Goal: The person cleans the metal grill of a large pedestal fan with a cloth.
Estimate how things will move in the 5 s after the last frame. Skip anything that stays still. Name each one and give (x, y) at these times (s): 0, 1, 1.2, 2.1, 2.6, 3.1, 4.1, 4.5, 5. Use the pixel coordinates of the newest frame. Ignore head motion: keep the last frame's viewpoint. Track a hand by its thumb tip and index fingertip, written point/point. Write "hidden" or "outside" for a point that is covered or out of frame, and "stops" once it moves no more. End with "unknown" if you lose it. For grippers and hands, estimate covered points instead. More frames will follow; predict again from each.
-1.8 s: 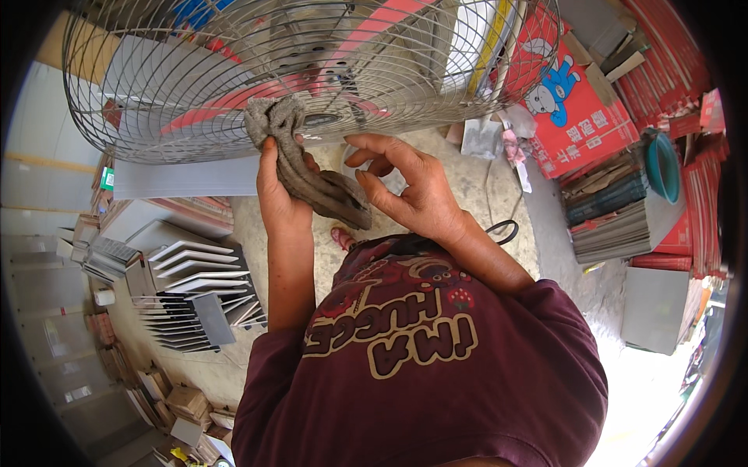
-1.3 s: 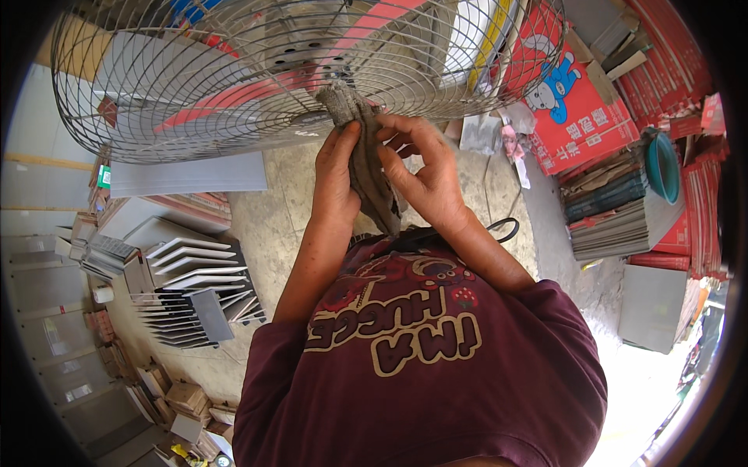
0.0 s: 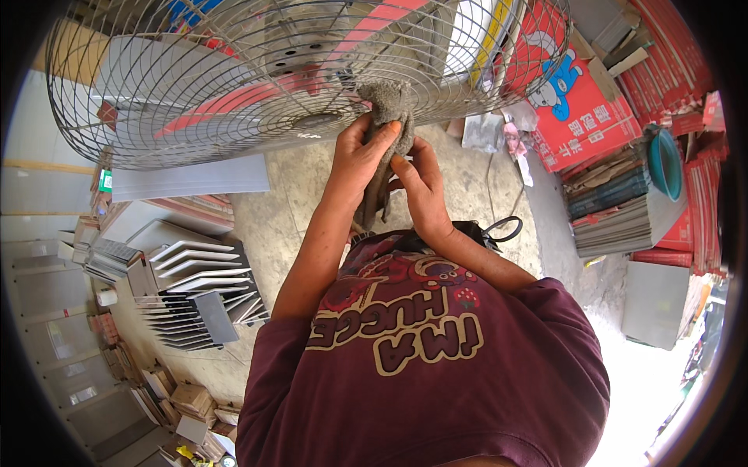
gray-brown cleaning cloth: (386, 131) (372, 136) (393, 142) (356, 127) (385, 130) (401, 132) (360, 110) (383, 120) (420, 135)
left hand: (393, 122)/(395, 119) (357, 111)/(363, 106) (386, 104)/(391, 103) (331, 114)/(339, 97) (375, 99)/(381, 94) (398, 102)/(403, 100) (323, 108)/(345, 88) (362, 99)/(374, 91) (412, 105)/(420, 104)
right hand: (396, 158)/(399, 137) (384, 152)/(386, 126) (406, 149)/(409, 127) (372, 158)/(377, 124) (400, 145)/(404, 116) (409, 150)/(415, 122) (381, 150)/(386, 115) (398, 137)/(408, 102) (423, 148)/(438, 123)

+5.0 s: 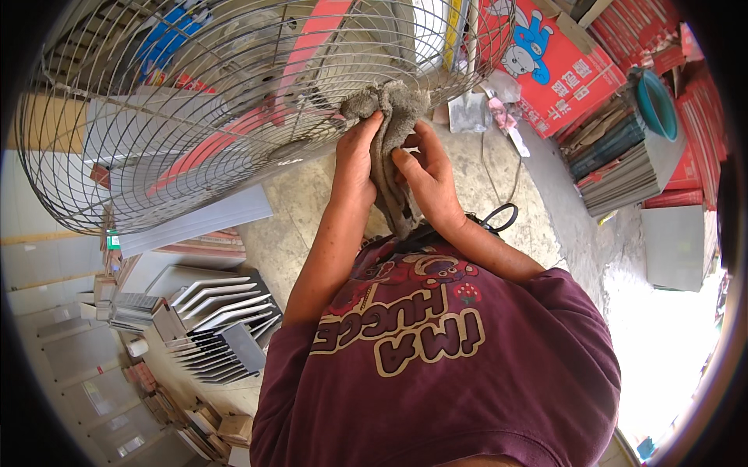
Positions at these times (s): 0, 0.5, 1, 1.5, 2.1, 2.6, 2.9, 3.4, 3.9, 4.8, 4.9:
gray-brown cleaning cloth: (390, 140) (350, 133) (345, 132) (345, 134) (330, 142) (364, 135) (385, 134) (369, 133) (375, 134) (350, 125) (337, 126)
left hand: (375, 112)/(384, 108) (321, 123)/(334, 109) (327, 157)/(343, 133) (333, 154)/(341, 128) (328, 156)/(336, 126) (364, 158)/(336, 121) (392, 164)/(353, 123) (388, 177)/(348, 134) (395, 167)/(360, 125) (363, 182)/(325, 133) (354, 186)/(314, 137)
right hand: (395, 153)/(408, 123) (362, 156)/(370, 130) (351, 158)/(365, 125) (365, 161)/(360, 125) (354, 178)/(343, 128) (371, 126)/(359, 99) (394, 121)/(388, 101) (378, 144)/(375, 108) (384, 126)/(378, 102) (355, 131)/(357, 94) (343, 135)/(345, 97)

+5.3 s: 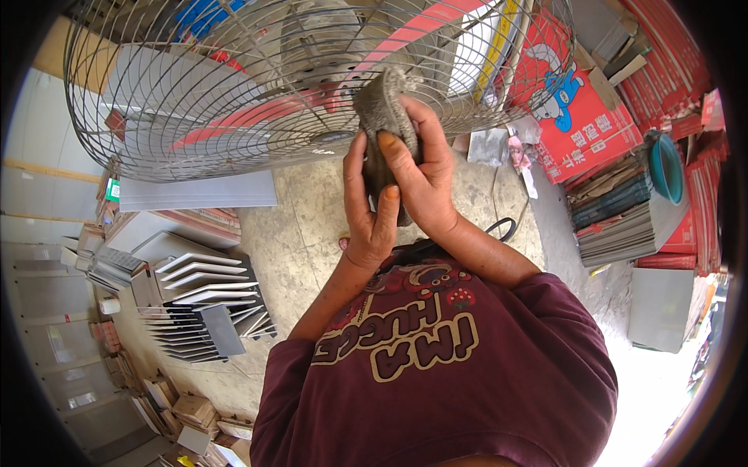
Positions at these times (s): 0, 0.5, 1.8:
gray-brown cleaning cloth: (385, 124) (294, 140) (420, 120)
left hand: (389, 188)/(356, 136) (332, 206)/(289, 155) (419, 178)/(396, 123)
right hand: (386, 140)/(396, 101) (313, 154)/(296, 107) (428, 133)/(437, 95)

